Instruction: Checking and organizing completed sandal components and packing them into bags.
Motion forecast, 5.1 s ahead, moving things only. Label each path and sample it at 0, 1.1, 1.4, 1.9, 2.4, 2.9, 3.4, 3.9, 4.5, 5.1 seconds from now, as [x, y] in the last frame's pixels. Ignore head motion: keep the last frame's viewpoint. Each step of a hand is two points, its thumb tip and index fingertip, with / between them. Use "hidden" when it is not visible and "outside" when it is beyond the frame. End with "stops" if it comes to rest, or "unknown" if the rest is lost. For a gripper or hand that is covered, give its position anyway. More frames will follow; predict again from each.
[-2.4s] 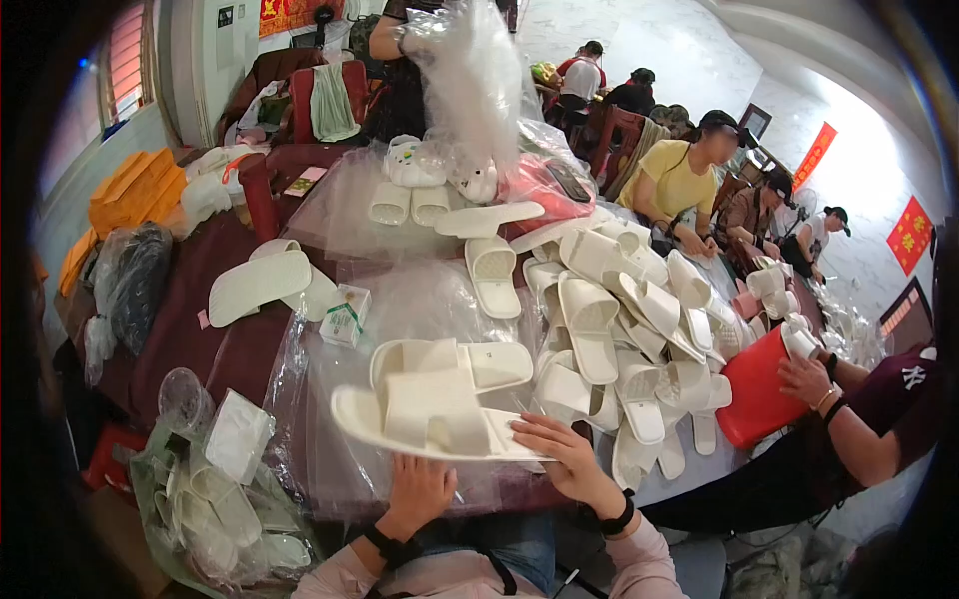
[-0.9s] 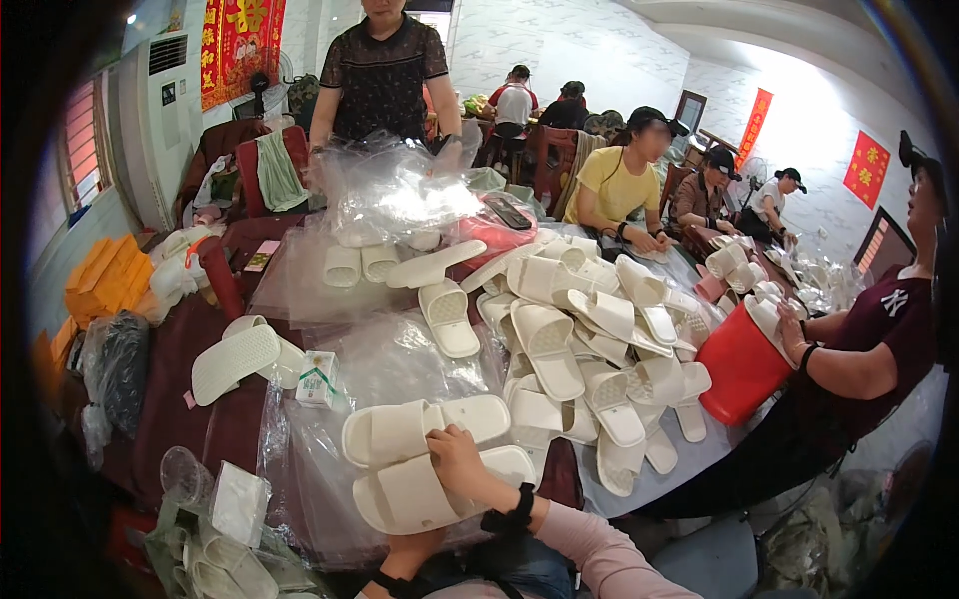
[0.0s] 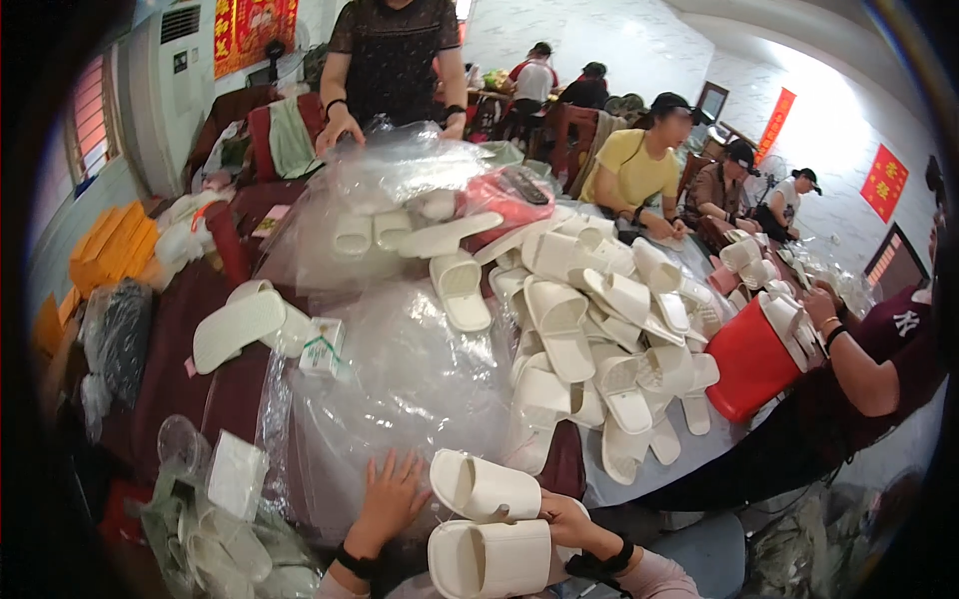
white slide sandal: [502, 559] [469, 501] [470, 477] [475, 501] [478, 484] stops
white slide sandal: [502, 491] [518, 457] [512, 429] [505, 434] [509, 423] stops
left hand: [428, 495]/[420, 463] [395, 476]/[398, 440] [391, 469]/[394, 433] [481, 526]/[496, 492] [487, 506]/[499, 470] [487, 502]/[498, 468] [486, 505]/[496, 476] [514, 526]/[521, 516] stops
right hand: [518, 532]/[504, 507] [506, 489]/[505, 467] [515, 469]/[514, 442] [552, 468]/[550, 457] [535, 534]/[532, 527] [535, 532]/[531, 523] [540, 527]/[533, 517] [535, 533]/[524, 523] [527, 536]/[521, 516] [525, 524]/[529, 516]

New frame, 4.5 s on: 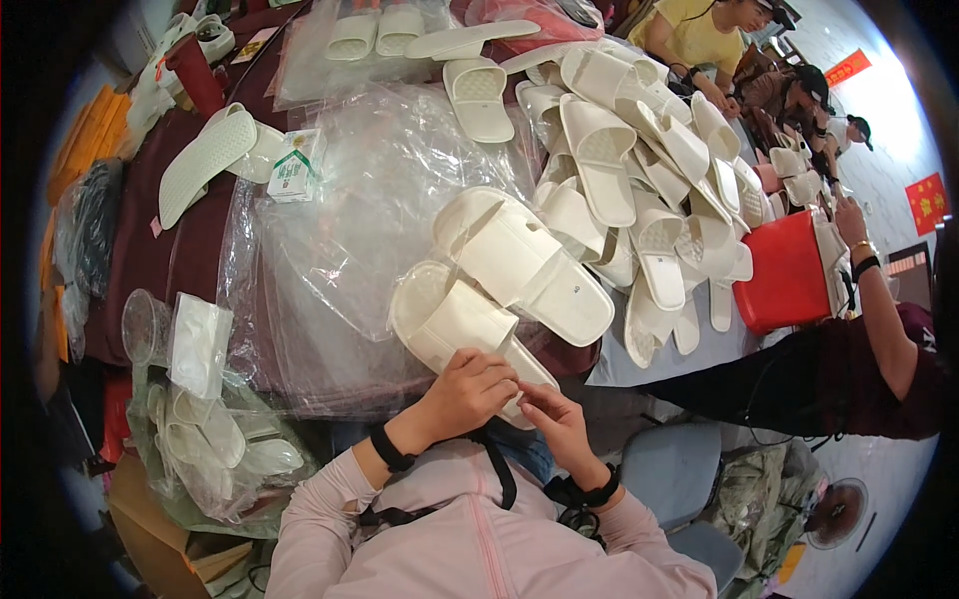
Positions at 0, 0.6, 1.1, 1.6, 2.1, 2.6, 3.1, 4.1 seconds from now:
white slide sandal: [472, 337] [473, 336] [472, 334] [472, 336] [469, 334] [475, 340] [471, 364] [475, 335]
white slide sandal: [523, 267] [523, 267] [523, 267] [523, 267] [523, 267] [525, 268] [513, 293] [510, 288]
left hand: [508, 396]/[513, 390] [511, 395]/[515, 389] [507, 386]/[522, 373] [505, 387]/[519, 374] [502, 383]/[518, 370] [475, 354]/[474, 321] [392, 307]/[393, 267] [424, 340]/[438, 286]
right hand: [524, 412]/[520, 384] [524, 398]/[532, 389] [540, 402]/[546, 379] [531, 404]/[535, 383] [534, 397]/[544, 375] [503, 352]/[497, 322] [497, 363]/[475, 337] [446, 333]/[430, 295]

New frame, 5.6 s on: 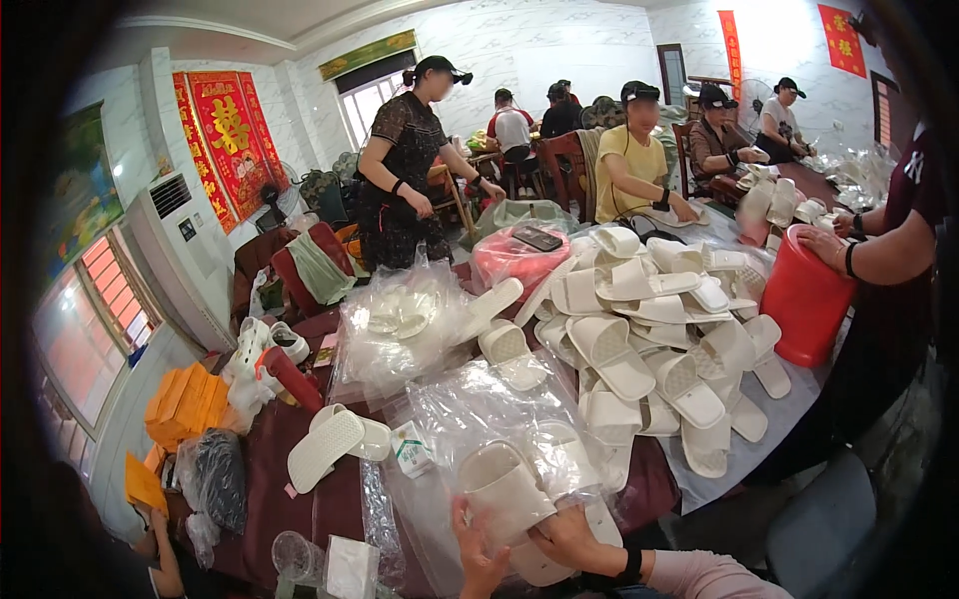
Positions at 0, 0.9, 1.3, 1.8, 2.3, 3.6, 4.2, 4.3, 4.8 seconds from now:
white slide sandal: [512, 509] [508, 496] [497, 489] [490, 469] [487, 465] [489, 470] [490, 473] [490, 473] [513, 497]
white slide sandal: [574, 479] [561, 469] [554, 461] [554, 462] [553, 464] [548, 447] [549, 449] [549, 449] [539, 467]
clear plastic bag: [512, 454] [517, 458] [514, 467] [515, 475] [516, 468] [519, 467] [522, 474] [526, 476] [529, 502]
left hand: [517, 535]/[495, 508] [520, 548]/[508, 520] [503, 537]/[487, 516] [495, 534]/[479, 517] [503, 536]/[475, 518] [507, 543]/[489, 523] [507, 547]/[488, 517] [514, 552]/[491, 516] outside/[518, 573]
right hand: [531, 525]/[531, 515] [513, 499]/[522, 491] [510, 535]/[509, 496] [519, 540]/[507, 505] [548, 550]/[529, 512] [520, 537]/[512, 503] [539, 597]/[519, 562] [545, 582]/[532, 535] [592, 514]/[562, 488]

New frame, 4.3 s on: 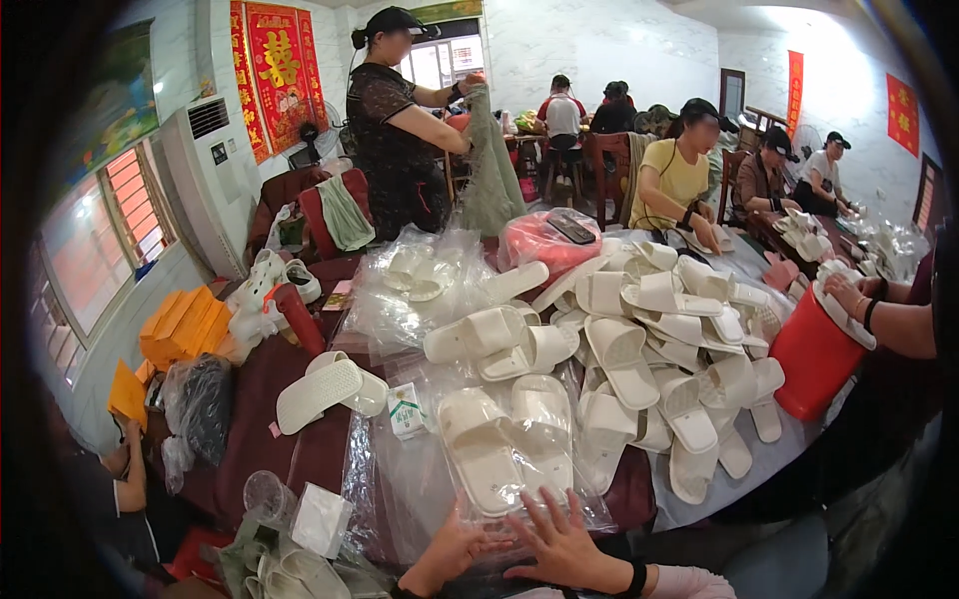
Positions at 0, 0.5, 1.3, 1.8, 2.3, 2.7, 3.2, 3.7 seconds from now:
white slide sandal: [482, 451] [499, 476] [300, 555] outside [291, 595] [282, 595] stops
white slide sandal: [544, 437] [530, 452] outside outside outside outside outside outside
clear plastic bag: [515, 458] [511, 485] [310, 582] outside outside outside stops
white tissue pack: [321, 520] [321, 520] [321, 520] [321, 520] [321, 520] [321, 520] [321, 520] [328, 486]
left hand: [487, 530]/[472, 490] [486, 589]/[488, 553] outside outside outside outside outside/[327, 591] [354, 517]/[317, 496]
right hand: [511, 567]/[511, 517] [572, 509]/[550, 477] [364, 565]/[363, 557] outside/[325, 584] outside/[324, 584] outside outside outside

